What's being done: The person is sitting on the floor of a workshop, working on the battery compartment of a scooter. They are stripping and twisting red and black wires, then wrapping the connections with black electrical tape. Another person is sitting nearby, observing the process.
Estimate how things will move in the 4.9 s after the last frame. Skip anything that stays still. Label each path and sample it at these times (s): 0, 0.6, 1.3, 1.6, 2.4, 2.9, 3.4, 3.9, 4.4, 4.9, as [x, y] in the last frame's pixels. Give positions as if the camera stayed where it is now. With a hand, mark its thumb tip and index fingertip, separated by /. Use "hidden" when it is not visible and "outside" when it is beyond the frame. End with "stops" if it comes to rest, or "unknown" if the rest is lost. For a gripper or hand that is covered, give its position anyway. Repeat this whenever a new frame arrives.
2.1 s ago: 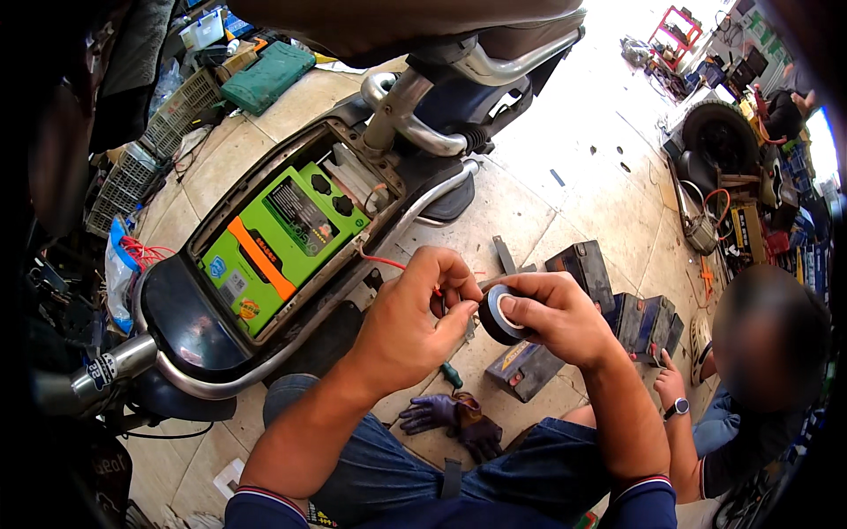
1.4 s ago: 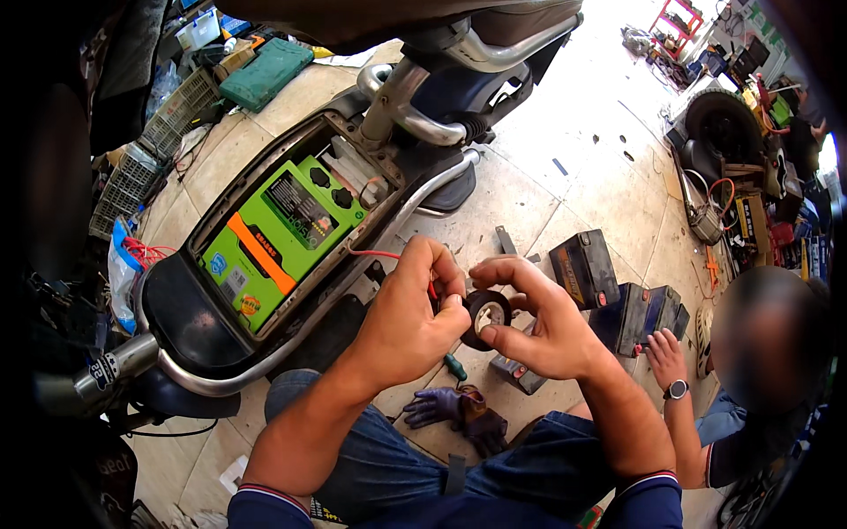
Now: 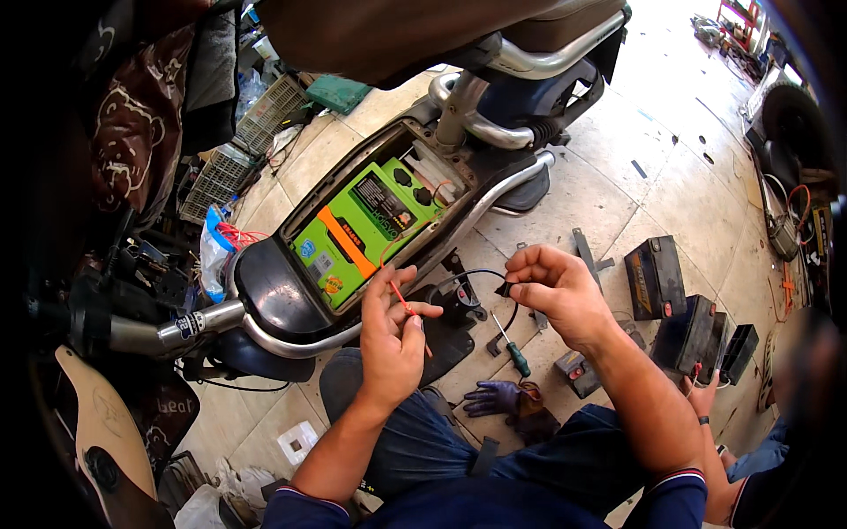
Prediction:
roll of black electrical tape: hidden hidden hidden hidden [459, 307] [440, 303] [436, 302] hidden hidden hidden
red wire: [398, 294] [395, 298] [429, 292] [431, 287] [442, 266] [422, 260] [442, 267] [445, 274] [447, 280] [491, 269]
short black wire: [471, 272] [461, 306] [462, 356] [465, 349] [497, 361] hidden hidden hidden hidden hidden
left hand: [417, 321]/[393, 267] [415, 335]/[402, 310] [449, 341]/[442, 302] [452, 332]/[447, 318] [478, 345]/[484, 318] [463, 331]/[468, 306] [452, 327]/[463, 321] [438, 324]/[441, 327] [439, 307]/[451, 301] [486, 301]/[488, 308]
right hand: [513, 293]/[507, 269] [499, 300]/[494, 275] [463, 333]/[454, 313] [468, 326]/[464, 305] [484, 338]/[469, 312] [478, 315]/[466, 284] [470, 297]/[476, 268] [458, 308]/[469, 291] [464, 333]/[463, 317] [507, 330]/[513, 324]

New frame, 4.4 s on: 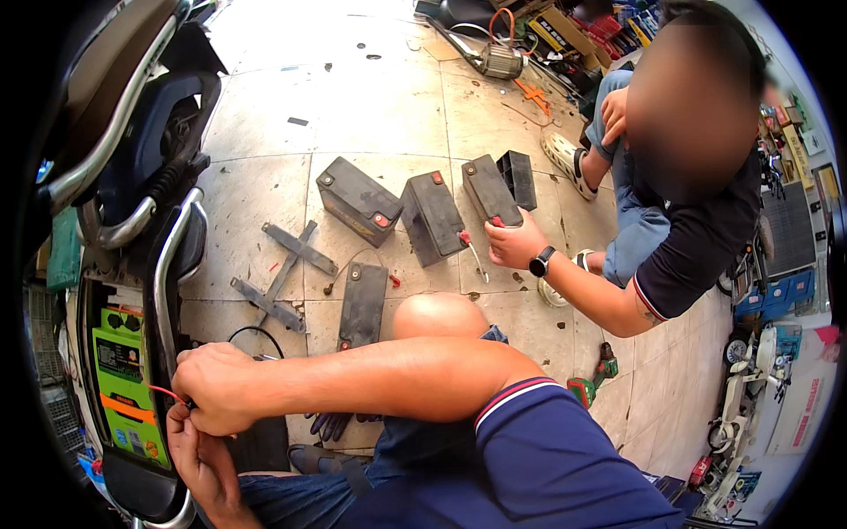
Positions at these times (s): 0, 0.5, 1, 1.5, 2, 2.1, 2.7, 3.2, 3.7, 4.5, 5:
roll of black electrical tape: hidden hidden hidden hidden [175, 395] [175, 396] [165, 411] [199, 358] [188, 354] [193, 366] [188, 367]
red wire: [164, 390] [179, 353] [163, 348] [169, 349] [168, 360] [167, 359] [162, 370] [178, 331] [170, 363] [161, 332] [169, 329]
left hand: [178, 415]/[184, 401] [201, 377]/[214, 378] [194, 374]/[191, 362] [224, 383]/[197, 363] [184, 399]/[186, 367] [182, 402]/[181, 366] [168, 409]/[176, 370] [201, 372]/[199, 353] [194, 375]/[193, 354] [228, 382]/[209, 352] [212, 380]/[194, 349]
right hand: [207, 418]/[202, 404] [228, 388]/[234, 375] [198, 394]/[207, 354] [188, 378]/[221, 370] [198, 370]/[213, 369] [197, 369]/[211, 366] [187, 388]/[204, 384] [214, 345]/[228, 347] [218, 361]/[201, 330] [200, 368]/[195, 351] [202, 359]/[215, 363]

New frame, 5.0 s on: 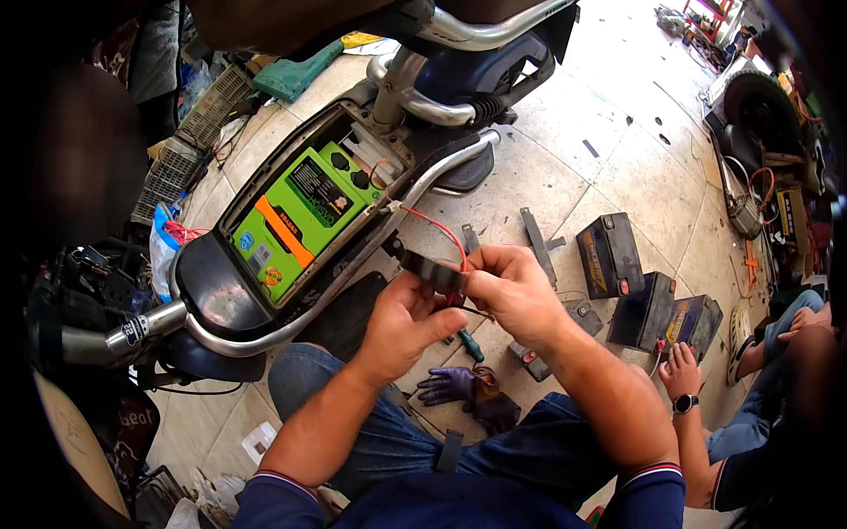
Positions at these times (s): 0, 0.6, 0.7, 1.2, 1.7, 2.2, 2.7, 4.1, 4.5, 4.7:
roll of black electrical tape: [433, 271] [442, 257] [446, 259] [453, 259] [424, 275] [422, 273] hidden hidden hidden hidden
red wire: [445, 229] [418, 230] [417, 229] [421, 221] [424, 232] [419, 229] [405, 231] [409, 236] [399, 248] [398, 219]
short black wire: [476, 312] [445, 313] [448, 314] hidden hidden hidden hidden hidden hidden hidden
left hand: [459, 303]/[453, 263] [427, 274]/[427, 256] [427, 274]/[430, 256] [458, 300]/[459, 267] [459, 298]/[463, 291] [414, 270]/[444, 295] [420, 261]/[420, 256] [436, 266]/[436, 267] [428, 264]/[434, 249] [434, 266]/[434, 257]
right hand: [456, 277]/[460, 289] [450, 294]/[457, 257] [454, 288]/[461, 263] [475, 273]/[468, 266] [449, 267]/[442, 259] [439, 295]/[436, 278] [435, 291]/[452, 275] [441, 292]/[436, 236] [432, 292]/[439, 233] [452, 282]/[465, 243]

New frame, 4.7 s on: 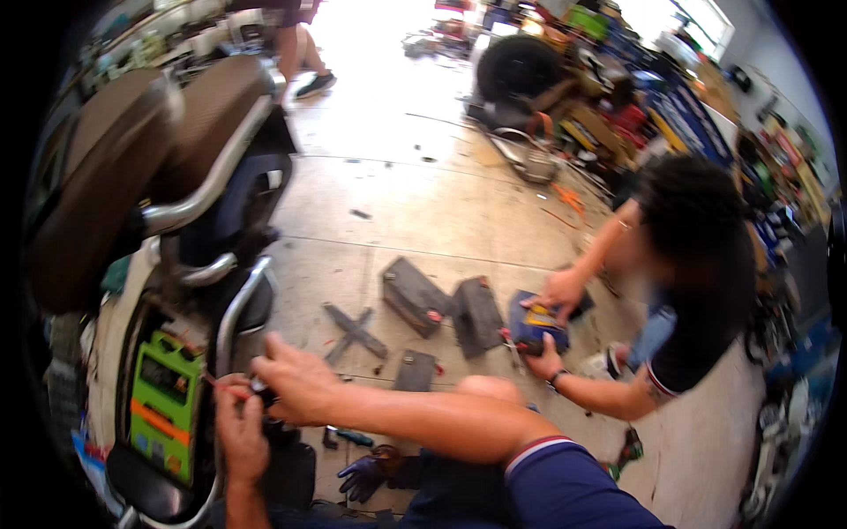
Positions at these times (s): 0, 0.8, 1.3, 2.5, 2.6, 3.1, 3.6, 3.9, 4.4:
red wire: [210, 380] [213, 384] [214, 387] [251, 373] [245, 388] [228, 391] [238, 385] [236, 363] [219, 363]
left hand: [254, 401]/[250, 394] [251, 382]/[254, 383] [246, 386]/[250, 388] [276, 393]/[263, 379] [275, 408]/[261, 385] [260, 405]/[236, 362] [275, 400]/[277, 377] [258, 397]/[257, 390] [252, 406]/[248, 390]
right hand: [276, 405]/[266, 371] [284, 418]/[266, 386] [274, 401]/[272, 367] [275, 421]/[278, 384] [272, 426]/[276, 388] [275, 411]/[266, 389] [287, 412]/[288, 385] [261, 407]/[289, 399] [234, 391]/[255, 396]

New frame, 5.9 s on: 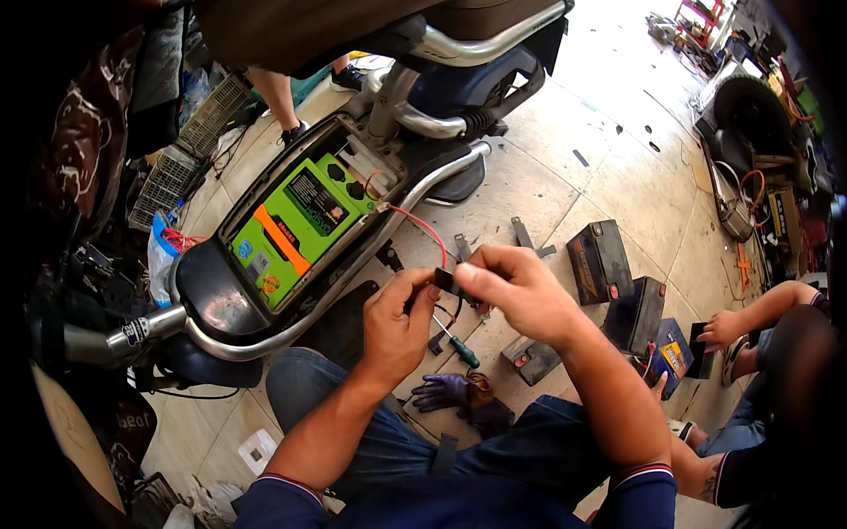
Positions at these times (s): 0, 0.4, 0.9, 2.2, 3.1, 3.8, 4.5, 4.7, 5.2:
roll of black electrical tape: [450, 282] [439, 262] [432, 279] [472, 291] hidden hidden [474, 345] stops
red wire: [429, 229] [419, 227] [425, 239] [422, 255] [400, 215] [358, 235] [339, 248] [327, 241] [305, 237]
short black wire: hidden hidden hidden hidden [442, 268] [414, 281] [382, 296] [371, 289] [356, 255]
left hand: [434, 289]/[433, 283] [452, 297]/[450, 293] [425, 274]/[438, 298] [451, 303]/[453, 306] [422, 237]/[424, 244] [378, 262]/[384, 260] [358, 283]/[352, 268] [347, 275]/[331, 243] [364, 274]/[353, 256]
right hand: [458, 274]/[475, 296] [450, 272]/[457, 275] [455, 291]/[448, 282] [459, 314]/[460, 263] [456, 311]/[461, 309] [477, 347]/[490, 326] [397, 297]/[396, 297] [385, 287]/[383, 282] [360, 246]/[365, 242]

